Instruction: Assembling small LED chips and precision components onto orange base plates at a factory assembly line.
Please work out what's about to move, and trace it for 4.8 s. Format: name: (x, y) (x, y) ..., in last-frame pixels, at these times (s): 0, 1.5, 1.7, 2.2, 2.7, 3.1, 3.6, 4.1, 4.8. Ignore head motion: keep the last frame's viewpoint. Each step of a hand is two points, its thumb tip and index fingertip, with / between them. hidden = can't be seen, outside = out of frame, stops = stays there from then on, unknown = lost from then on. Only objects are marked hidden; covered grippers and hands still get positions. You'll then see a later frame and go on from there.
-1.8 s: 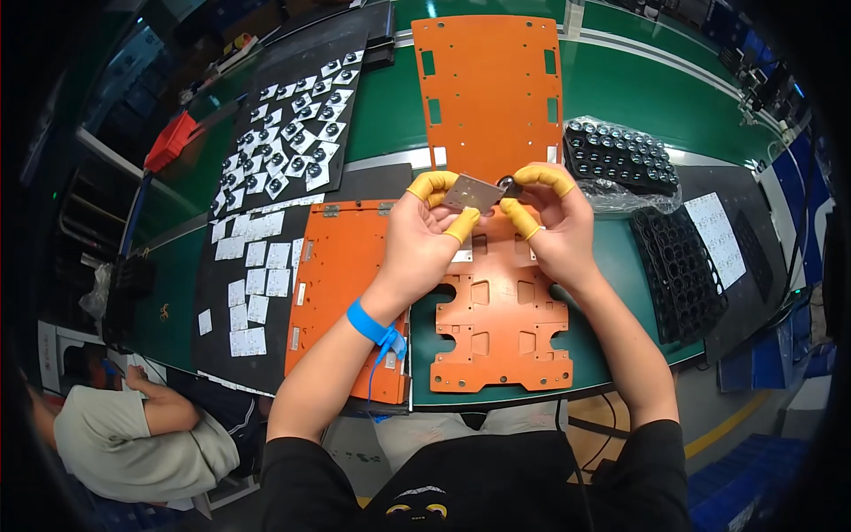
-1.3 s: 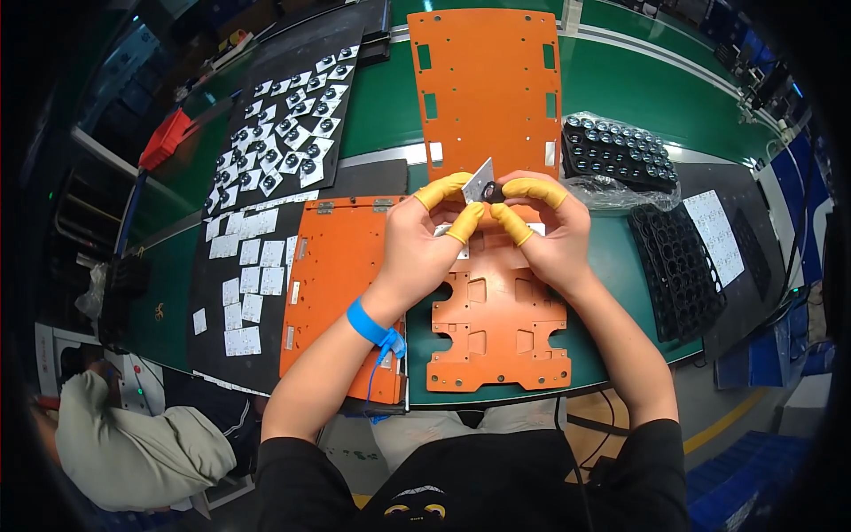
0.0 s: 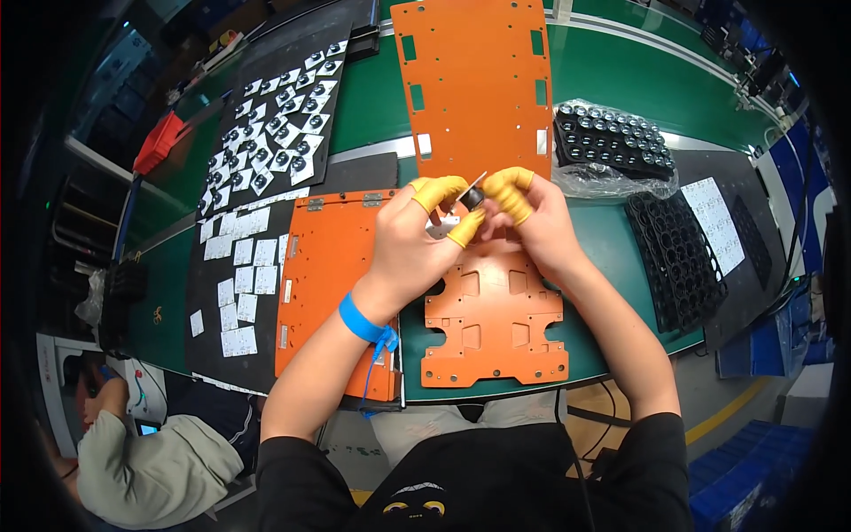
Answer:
square metal LED plate: (471, 189) (537, 283) stops
square metal LED plate: hidden hidden hidden hidden hidden hidden (355, 138) (418, 138) (487, 185)
left hand: (471, 216)/(465, 191) (409, 165)/(415, 149) (395, 156)/(394, 141) (293, 184)/(282, 185) (289, 194)/(283, 194) (283, 189)/(274, 178) (358, 144)/(358, 129) (415, 154)/(406, 128) (475, 215)/(483, 178)
right hand: (494, 189)/(485, 195) (565, 270)/(570, 250) (564, 271)/(570, 249) (570, 264)/(573, 244) (571, 264)/(575, 246) (600, 192)/(596, 184) (568, 108)/(572, 92) (576, 97)/(573, 86) (499, 221)/(502, 191)

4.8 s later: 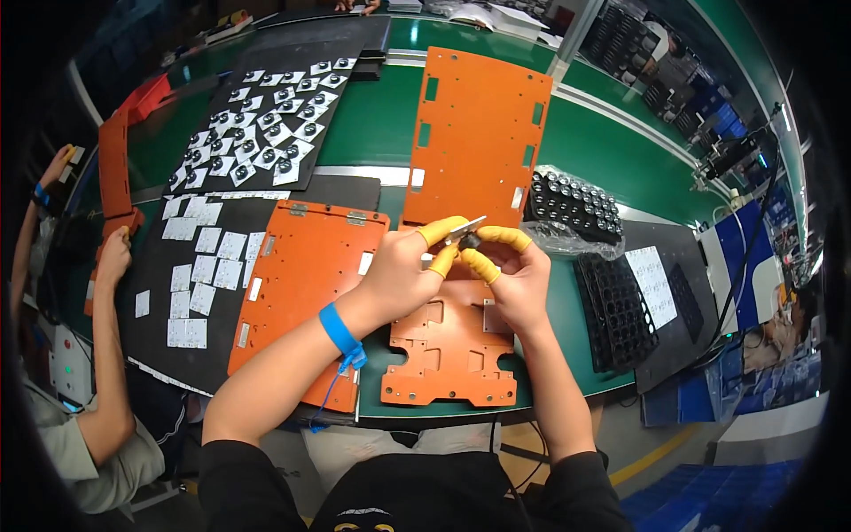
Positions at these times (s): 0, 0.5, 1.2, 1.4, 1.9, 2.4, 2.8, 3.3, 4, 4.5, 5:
square metal LED plate: (467, 226) (462, 228) (469, 251) (487, 244) (447, 242) (451, 268) (457, 255) (413, 290) (407, 303) stops
left hand: (450, 250)/(465, 219) (452, 256)/(461, 221) (453, 263)/(471, 242) (444, 228)/(451, 241) (442, 245)/(439, 256) (443, 266)/(443, 269) (447, 253)/(441, 237) (398, 284)/(393, 252) (388, 299)/(378, 274) (348, 271)/(345, 223) (233, 278)/(216, 276)
right hand: (470, 259)/(478, 234) (469, 259)/(480, 232) (459, 267)/(475, 234) (466, 255)/(486, 243) (462, 266)/(471, 230) (454, 269)/(451, 244) (457, 254)/(456, 232) (464, 243)/(453, 234) (462, 244)/(450, 234) (470, 239)/(460, 232) (471, 237)/(463, 229)

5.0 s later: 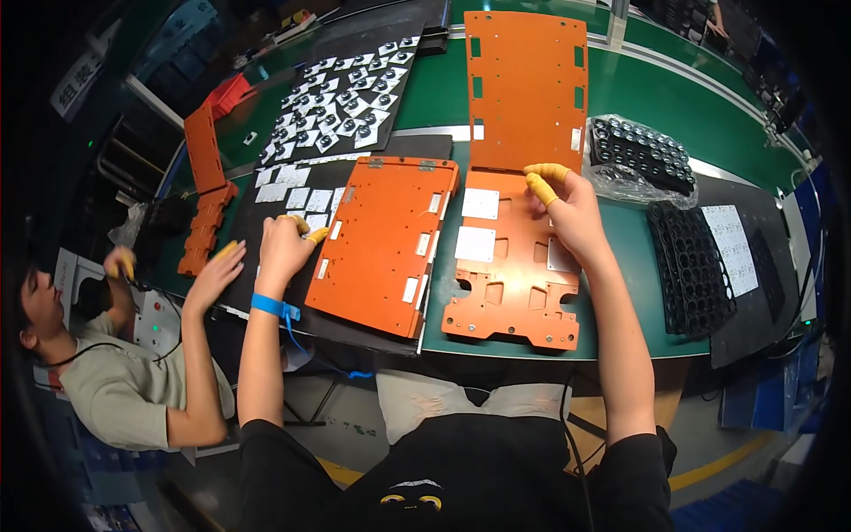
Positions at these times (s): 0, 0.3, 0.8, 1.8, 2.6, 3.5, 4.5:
square metal LED plate: hidden hidden (317, 153) (508, 163) (509, 153) (510, 149) (502, 168)
round black lens: hidden hidden hidden (591, 120) (523, 166) stops
left hand: (319, 232)/(304, 231) (313, 239)/(295, 218) (315, 157)/(308, 154) (505, 164)/(510, 161) (507, 180)/(515, 146) (502, 176)/(515, 144) (513, 186)/(518, 155)
right hand: (532, 180)/(526, 174) (541, 171)/(538, 164) (552, 170)/(552, 162) (588, 136)/(596, 119) (526, 183)/(532, 160) (529, 182)/(535, 158) (526, 177)/(531, 164)

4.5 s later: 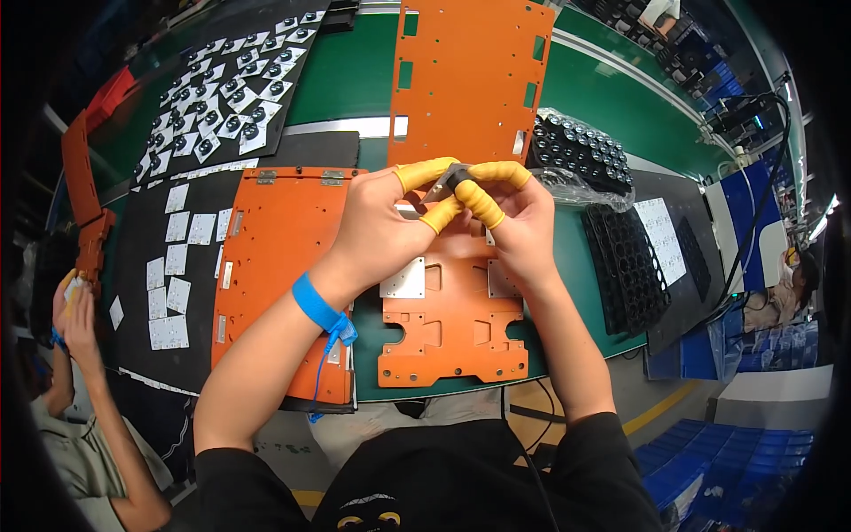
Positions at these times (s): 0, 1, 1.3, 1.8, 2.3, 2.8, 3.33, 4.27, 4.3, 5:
square metal LED plate: (443, 184) (498, 169) (551, 299) (511, 329) stops
left hand: (451, 202)/(459, 162) (416, 169)/(439, 154) (397, 158)/(419, 136) (406, 165)/(426, 144) (410, 167)/(430, 153) (364, 137)/(370, 128) (248, 155)/(247, 151) (207, 183)/(194, 172) (207, 182)/(195, 171) (262, 102)/(271, 90)
right hand: (468, 190)/(471, 172) (522, 179)/(516, 178) (572, 290)/(568, 294) (529, 315)/(529, 322) (563, 265)/(561, 258) (552, 113)/(563, 108) (551, 114)/(561, 113) (585, 138)/(587, 132) (584, 139)/(586, 132) (551, 165)/(553, 138)

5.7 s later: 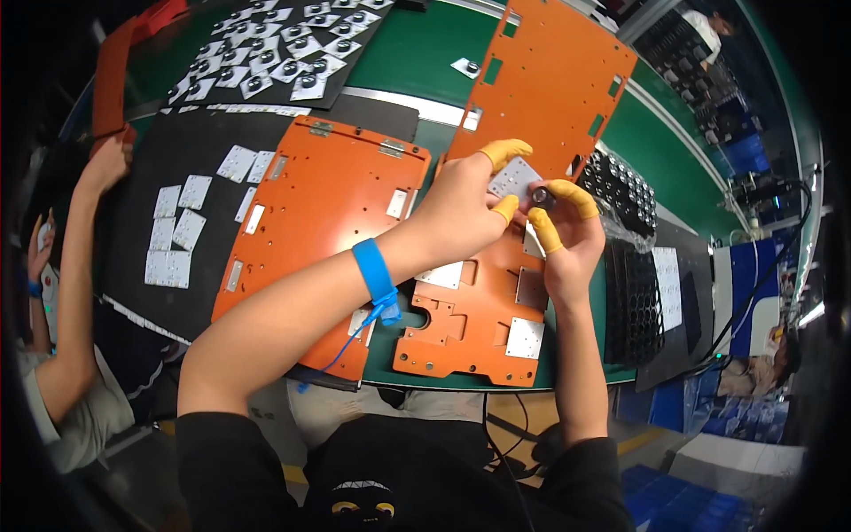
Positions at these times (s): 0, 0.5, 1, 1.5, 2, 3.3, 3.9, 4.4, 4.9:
square metal LED plate: (515, 180) (523, 180) (531, 185) (524, 191) (527, 201) (528, 211) (460, 292) (423, 317) (423, 316)
round black lens: (541, 196) (524, 202) (528, 196) (525, 194) (526, 201) (520, 211) hidden hidden hidden
left hand: (508, 202)/(524, 154) (508, 200)/(522, 163) (510, 204)/(528, 181) (520, 207)/(527, 184) (512, 212)/(530, 188) (504, 229)/(517, 203) (440, 299)/(440, 301) (404, 316)/(387, 326) (406, 312)/(387, 330)
right hand: (534, 215)/(550, 185) (515, 216)/(533, 195) (531, 212)/(537, 189) (537, 209)/(539, 185) (528, 217)/(527, 191) (521, 237)/(523, 208) (469, 316)/(475, 297) (524, 233)/(548, 201) (529, 217)/(541, 188)

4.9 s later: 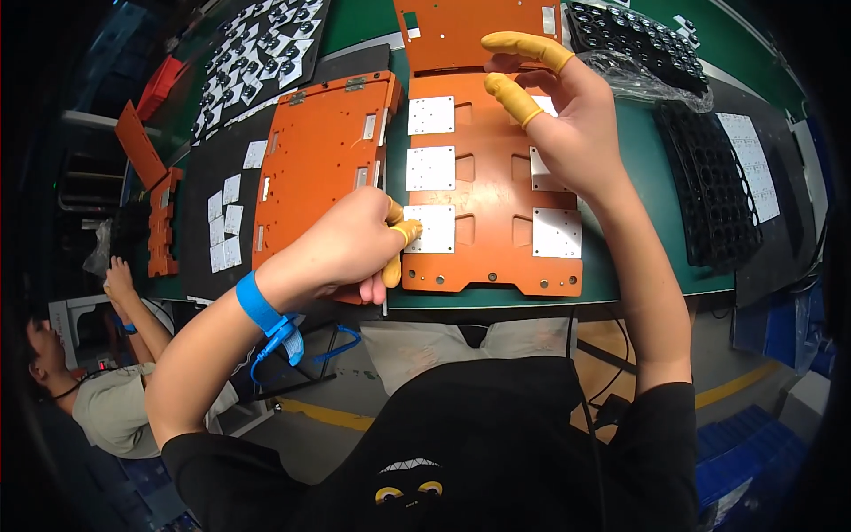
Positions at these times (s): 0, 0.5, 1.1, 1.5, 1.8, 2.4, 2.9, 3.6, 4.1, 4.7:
orange hinged fixture lid: (476, 16) (476, 16) (476, 16) (476, 16) (475, 22) outside outside (506, 164) (505, 174) (505, 174)
left hand: (415, 229)/(404, 253) (415, 218)/(400, 237) (380, 49)/(399, 53) (387, 35)/(376, 12) (415, 33)/outside (378, 24)/(387, 6) (338, 31)/(378, 28) (388, 19)/(442, 35) (413, 25)/(450, 39) (407, 19)/(438, 29)
right hand: (494, 84)/(489, 48) (512, 55)/(503, 32) (560, 5)/outside (556, 13)/(553, 10) (556, 28)/(559, 17) (588, 21)/(559, 10) (617, 13)/(549, 20) (653, 265)/(592, 197) (589, 322)/(576, 297) (593, 370)/(596, 364)

